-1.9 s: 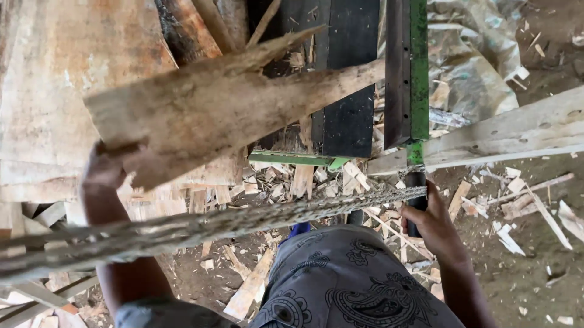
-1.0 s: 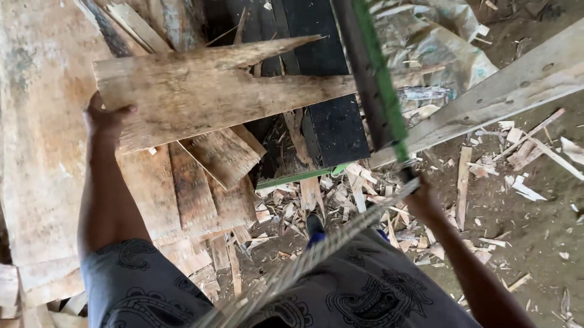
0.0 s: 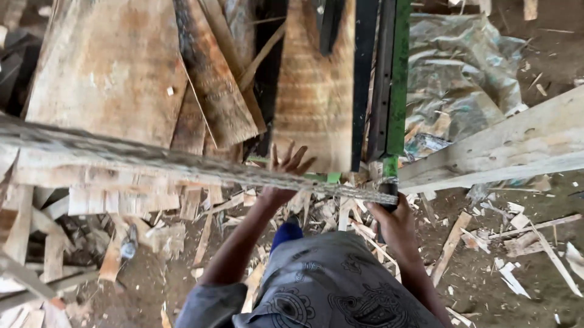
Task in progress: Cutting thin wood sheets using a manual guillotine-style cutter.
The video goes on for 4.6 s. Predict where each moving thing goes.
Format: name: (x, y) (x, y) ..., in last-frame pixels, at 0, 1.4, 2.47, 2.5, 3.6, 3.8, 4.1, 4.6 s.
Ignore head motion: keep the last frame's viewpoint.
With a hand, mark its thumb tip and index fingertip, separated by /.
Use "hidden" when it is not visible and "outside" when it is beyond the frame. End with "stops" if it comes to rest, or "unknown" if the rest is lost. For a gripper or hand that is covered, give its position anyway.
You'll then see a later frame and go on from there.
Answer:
forked wood veneer sheet: (315, 96) (329, 104) (300, 71) (296, 72) (301, 98) (307, 75) (282, 88) (291, 90)
green cutter blade lever with black handle: (392, 87) (386, 106) (388, 101) (387, 103) (394, 100) (393, 103) (392, 102) (392, 108)
left hand: (307, 169)/(311, 153) (294, 151)/(296, 145) (322, 121)/(319, 115) (322, 121)/(316, 113) (329, 123)/(327, 122) (333, 103)/(334, 102) (307, 108)/(310, 105) (316, 109)/(316, 109)
right hand: (372, 203)/(379, 194) (375, 208)/(383, 195) (376, 211)/(383, 198) (377, 210)/(383, 198) (386, 213)/(395, 199) (383, 211)/(394, 199) (383, 212)/(392, 200) (382, 214)/(397, 202)

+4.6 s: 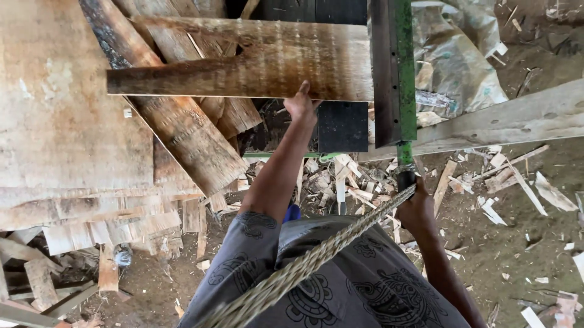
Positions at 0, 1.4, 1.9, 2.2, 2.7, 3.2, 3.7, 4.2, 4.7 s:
forked wood veneer sheet: (274, 62) (275, 69) (277, 74) (275, 76) (270, 65) (284, 59) (298, 83) (297, 83) (273, 73)
green cutter blade lever with black handle: (397, 73) (407, 75) (423, 70) (389, 91) (404, 82) (405, 69) (400, 57) (401, 45) (395, 47)
left hand: (307, 81)/(305, 81) (302, 91)/(302, 93) (304, 92)/(306, 94) (303, 94)/(302, 95) (298, 86)/(300, 87) (284, 96)/(284, 93) (280, 154)/(258, 138) (274, 152)/(267, 146) (257, 147)/(258, 146)
right hand: (396, 192)/(409, 177) (410, 192)/(415, 181) (435, 197)/(435, 188) (395, 194)/(406, 183) (404, 196)/(411, 182) (406, 194)/(413, 179) (397, 196)/(406, 181) (394, 192)/(405, 178) (388, 196)/(399, 181)

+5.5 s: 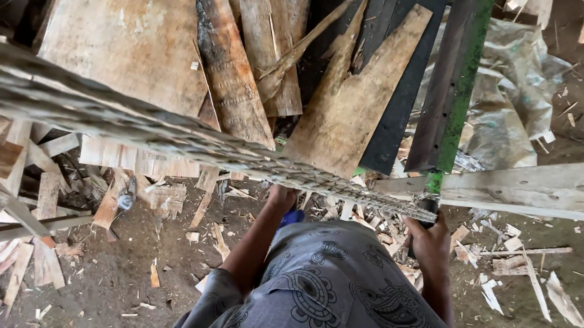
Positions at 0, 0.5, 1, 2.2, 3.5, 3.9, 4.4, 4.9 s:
forked wood veneer sheet: (349, 111) (346, 98) (341, 85) (304, 136) (339, 176) (360, 168) (364, 162) (359, 163)
green cutter blade lever with black handle: (454, 91) (459, 95) (463, 90) (472, 112) (452, 132) (458, 130) (480, 132) (447, 136)
left hand: (288, 170)/(299, 172) (304, 162)/(298, 157) (287, 139)/(284, 136) (221, 125)/(222, 117) (271, 139)/(267, 135) (304, 130)/(305, 123) (310, 125)/(311, 117) (311, 124)/(314, 116)
right hand: (406, 219)/(420, 206) (403, 221)/(417, 211) (402, 220)/(415, 210) (418, 229)/(425, 217) (410, 226)/(426, 217) (419, 224)/(435, 214) (453, 219)/(455, 221) (405, 226)/(422, 219)

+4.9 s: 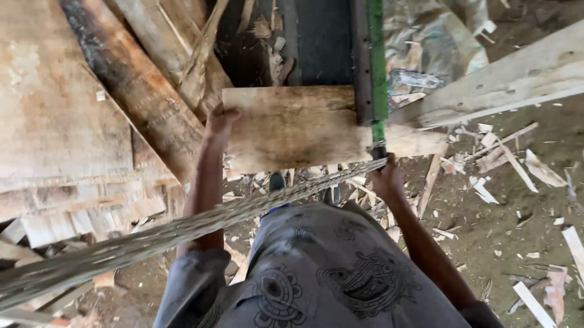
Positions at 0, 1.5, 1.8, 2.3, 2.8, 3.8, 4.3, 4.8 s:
forked wood veneer sheet: (306, 126) (194, 134) (40, 162) outside hidden hidden hidden hidden
green cutter blade lever with black handle: (372, 64) (365, 16) (365, 16) (365, 16) (365, 16) (365, 16) (365, 16) (380, 43)
tapered veneer strip with dark stain: (137, 91) (137, 91) (137, 91) (137, 91) (144, 83) (265, 50) (303, 78) (316, 50)
left hand: (239, 107)/(238, 97) (134, 221)/(131, 215) (104, 262)/(100, 256) outside (173, 165)/(159, 156) (287, 153)/(280, 134) (301, 145)/(302, 141) (303, 104)/(304, 101)
right hand: (372, 168)/(386, 153) (335, 163)/(328, 165) (321, 162)/(318, 165) (297, 154)/(293, 154) (239, 155)/(241, 140) (310, 165)/(316, 155) (359, 183)/(355, 173) (378, 183)/(390, 150)

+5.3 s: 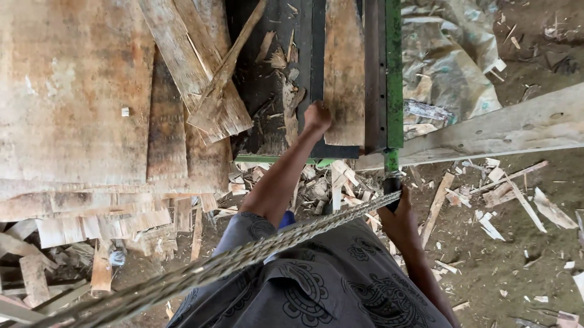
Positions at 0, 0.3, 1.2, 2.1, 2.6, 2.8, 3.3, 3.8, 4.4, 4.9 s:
green cutter blade lever with black handle: (387, 77) (406, 76) (380, 75) (392, 81) (404, 95) (404, 95) (404, 95) (404, 95) (402, 85) (398, 88)
tapered veneer strip with dark stain: (345, 73) (346, 78) (338, 72) (325, 99) (325, 123) (327, 120) (318, 113) (301, 98) (277, 136) (299, 96)
long narrow veneer sliver: hidden hidden hidden (362, 90) (359, 132) (376, 161) (405, 145) hidden hidden hidden
left hand: (326, 106)/(326, 108) (325, 109)/(327, 108) (325, 113)/(325, 109) (316, 141)/(318, 136) (323, 175)/(322, 173) (324, 171)/(324, 173) (319, 159)/(317, 161) (295, 135)/(296, 133) (230, 171)/(237, 154) (242, 91)/(239, 72)
right hand: (384, 207)/(398, 183) (407, 212)/(416, 181) (373, 202)/(388, 185) (403, 205)/(394, 184) (352, 178)/(350, 180) (366, 181)/(366, 186) (380, 172)/(374, 175) (399, 220)/(401, 213) (399, 211)/(404, 182) (403, 204)/(412, 186)

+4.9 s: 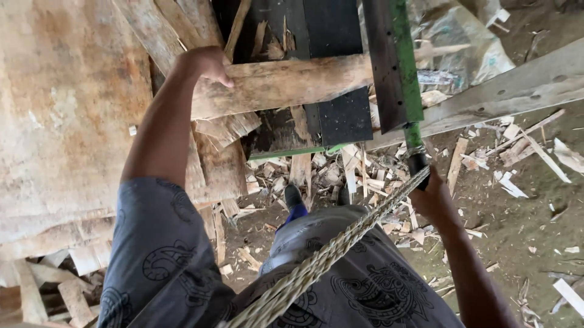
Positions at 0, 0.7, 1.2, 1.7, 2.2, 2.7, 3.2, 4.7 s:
green cutter blade lever with black handle: (397, 64) (390, 54) (437, 31) (392, 56) (383, 10) (389, 13) (395, 16) (383, 52)
tapered veneer strip with dark stain: (292, 84) (289, 91) (274, 64) (276, 85) (247, 75) (6, 190) hidden hidden
thin pointed wood scrap: (236, 32) (236, 32) (236, 32) (236, 32) (236, 32) (236, 32) (236, 32) outside
left hand: (232, 89)/(226, 68) (226, 100)/(221, 79) (212, 80)/(208, 62) (216, 91)/(213, 81) (235, 144)/(232, 133) (62, 218)/(57, 213) (155, 144)/(120, 138) (320, 68)/(283, 21)
right hand: (414, 186)/(422, 165) (412, 177)/(418, 160) (435, 183)/(440, 156) (397, 183)/(410, 166) (401, 176)/(408, 175) unknown

